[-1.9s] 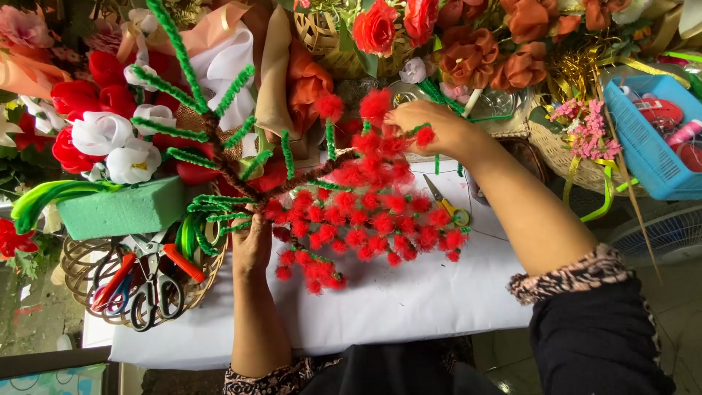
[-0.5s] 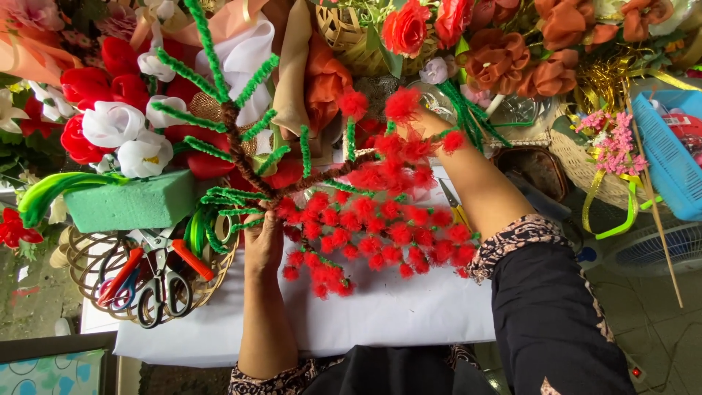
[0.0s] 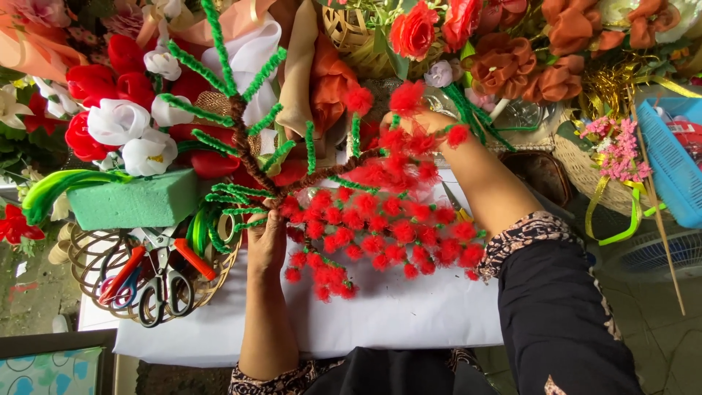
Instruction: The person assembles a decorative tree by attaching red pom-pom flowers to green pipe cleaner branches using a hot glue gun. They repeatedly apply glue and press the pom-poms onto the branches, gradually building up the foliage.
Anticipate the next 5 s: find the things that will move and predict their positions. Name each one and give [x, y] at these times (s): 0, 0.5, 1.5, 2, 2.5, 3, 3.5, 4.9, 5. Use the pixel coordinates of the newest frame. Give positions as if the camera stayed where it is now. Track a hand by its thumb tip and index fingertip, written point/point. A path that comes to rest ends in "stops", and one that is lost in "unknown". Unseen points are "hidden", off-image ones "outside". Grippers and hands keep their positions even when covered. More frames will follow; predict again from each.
pipe cleaner tree with red pom-poms: [316, 177] [317, 174] [323, 169] [324, 166] [334, 164] [335, 170] stops
red pom-pom: hidden hidden hidden [458, 91] [507, 165] [372, 156] [370, 152] [372, 139] [372, 138]
left hand: [273, 213]/[272, 222] [277, 208]/[278, 220] [282, 209]/[285, 222] [285, 209]/[289, 224] [286, 207]/[284, 224] [291, 209]/[290, 219] [291, 209]/[290, 223] [290, 213]/[284, 234] [290, 212]/[287, 234]
right hand: [401, 127]/[406, 118] [411, 117]/[419, 106] [426, 90]/[420, 76] [469, 87]/[461, 70] [517, 153]/[527, 152] [380, 131]/[378, 146] [368, 136]/[379, 143] [378, 130]/[386, 134] [377, 130]/[387, 132]

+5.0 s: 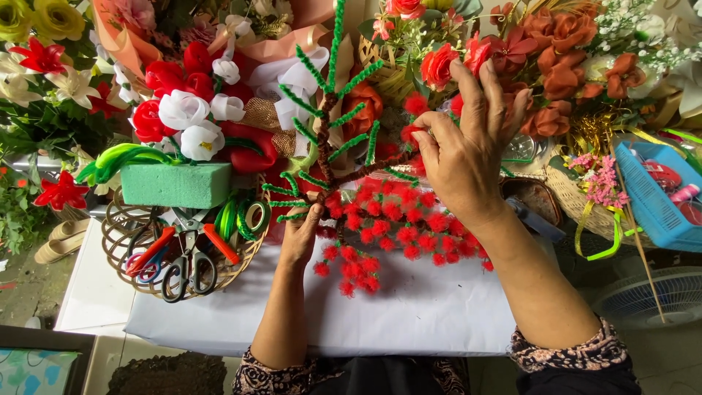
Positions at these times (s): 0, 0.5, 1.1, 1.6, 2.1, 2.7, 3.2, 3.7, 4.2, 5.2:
pipe cleaner tree with red pom-poms: [362, 173] [363, 172] [364, 173] [367, 174] [360, 158] [362, 166] [358, 166] [385, 172] [387, 172] [393, 174]
blue hot glue gun: [535, 222] [535, 222] [535, 222] [535, 222] [535, 222] [533, 214] [579, 229] [548, 258] [505, 232] [489, 223]
red pom-pom: [410, 135] [414, 137] [414, 137] [415, 142] [394, 115] [407, 123] [402, 121] [433, 127] [436, 126] [441, 130]
left hand: [318, 206]/[312, 226] [317, 205]/[313, 225] [318, 204]/[320, 223] [320, 204]/[318, 222] [315, 200]/[315, 219] [321, 201]/[322, 216] [316, 202]/[318, 215] [343, 210]/[348, 219] [345, 207]/[356, 211] [346, 206]/[357, 211]
right hand: [414, 130]/[424, 130] [418, 140]/[431, 138] [445, 128]/[442, 133] [559, 201]/[556, 202] [542, 240]/[556, 224] [553, 229]/[545, 205] [561, 242]/[576, 245] [512, 263]/[522, 262] [472, 237]/[489, 233] [463, 230]/[487, 228]

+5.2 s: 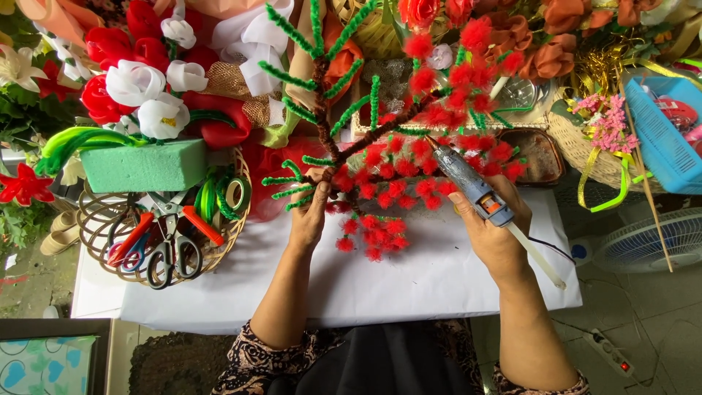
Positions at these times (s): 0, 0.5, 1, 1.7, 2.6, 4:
pipe cleaner tree with red pom-poms: [373, 137] [373, 136] [374, 136] [373, 137] [350, 138] [330, 157]
blue hot glue gun: [472, 185] [471, 184] [471, 182] [473, 179] [547, 165] [536, 168]
red pom-pom: [422, 81] [423, 81] [424, 81] [423, 81] [394, 93] [358, 122]
left hand: [324, 176]/[338, 181] [325, 185]/[336, 189] [323, 187]/[334, 191] [323, 182]/[337, 186] [302, 181]/[305, 194] [285, 195]/[283, 196]
right hand: [451, 193]/[477, 188] [451, 192]/[478, 189] [451, 190]/[478, 187] [456, 188]/[485, 189] [534, 182]/[556, 175] [528, 118]/[526, 107]

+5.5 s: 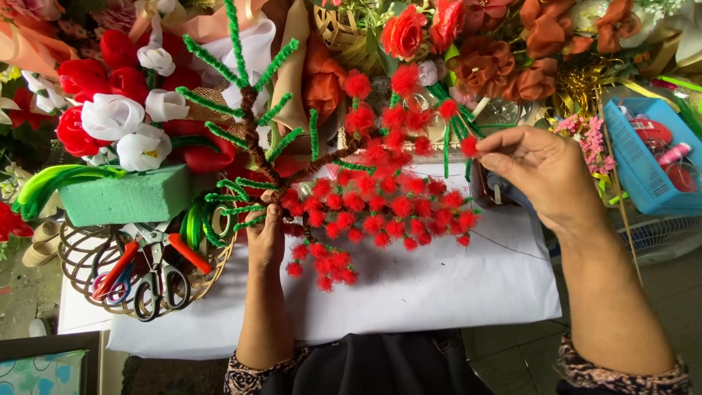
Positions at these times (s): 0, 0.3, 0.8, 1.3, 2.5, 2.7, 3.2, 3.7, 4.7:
red pom-pom: [360, 118] [354, 114] [363, 115] [368, 112] [362, 112] [361, 113] [363, 113] [362, 115] [355, 99]
red pom-pom: [471, 146] [494, 193] [438, 210] [373, 185] [358, 174] [357, 175] [370, 173] hidden hidden
right hand: [484, 163]/[482, 147] [497, 205]/[504, 188] [443, 217]/[457, 211] [381, 185]/[381, 186] [365, 165]/[367, 167] [365, 167]/[367, 167] [371, 176]/[376, 173] [403, 218]/[405, 213] [426, 298]/[426, 293]

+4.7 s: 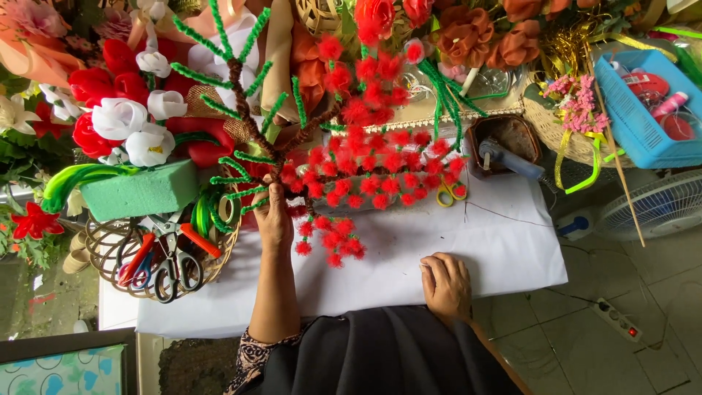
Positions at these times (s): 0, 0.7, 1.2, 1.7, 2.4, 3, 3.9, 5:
pipe cleaner tree with red pom-poms: [309, 134] [304, 142] [305, 144] [310, 143] [315, 143] [327, 151] stops
blue hot glue gun: [509, 160] [509, 160] [509, 160] [499, 156] [510, 154] [420, 201] [397, 184] [394, 181]
red pom-pom: [338, 79] [328, 90] [326, 92] [336, 88] [341, 87] [357, 92] [360, 93] [363, 92]
left hand: [274, 186]/[278, 209] [270, 190]/[276, 212] [274, 199]/[276, 199] [279, 198]/[280, 191] [283, 199]/[287, 193] [294, 197]/[299, 196] [293, 196]/[300, 195] [297, 202]/[307, 202]
right hand: [424, 266]/[423, 262] [424, 262]/[422, 258] [494, 210]/[496, 206] [492, 166]/[510, 145] [505, 178]/[526, 151] [431, 198]/[428, 188] [404, 189]/[409, 185] [396, 191]/[409, 186]

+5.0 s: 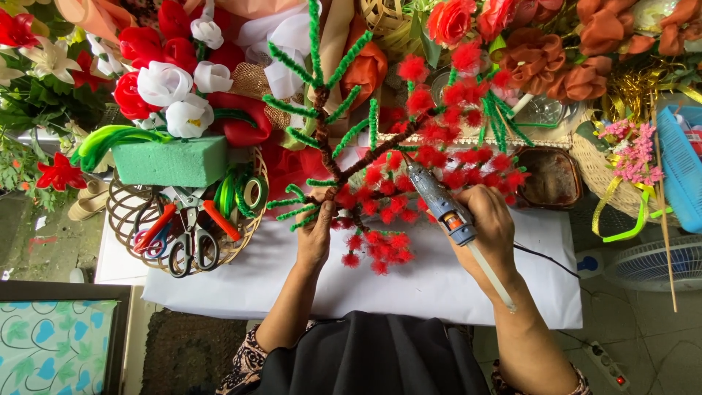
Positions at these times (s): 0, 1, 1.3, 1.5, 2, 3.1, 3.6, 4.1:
pipe cleaner tree with red pom-poms: [375, 155] [354, 151] [338, 158] [338, 160] [331, 165] [332, 162] [334, 157] [341, 147]
blue hot glue gun: [439, 201] [573, 196] [551, 192] [548, 185] [545, 180] hidden hidden [556, 174]
red pom-pom: [420, 101] [389, 100] [376, 114] [373, 117] [361, 127] [362, 123] [364, 117] [372, 99]
left hand: [330, 201]/[339, 203] [309, 199]/[316, 196] [298, 200]/[308, 195] [298, 195]/[306, 198] [294, 200]/[299, 206] [295, 194]/[302, 210] [297, 191]/[304, 206] [308, 191]/[313, 206]
right hand: [439, 211]/[456, 210] [555, 214]/[577, 203] [548, 207]/[560, 192] [547, 196]/[553, 192] [552, 195]/[557, 179] [399, 119]/[403, 105] [416, 99]/[421, 97] [489, 109]/[487, 100]

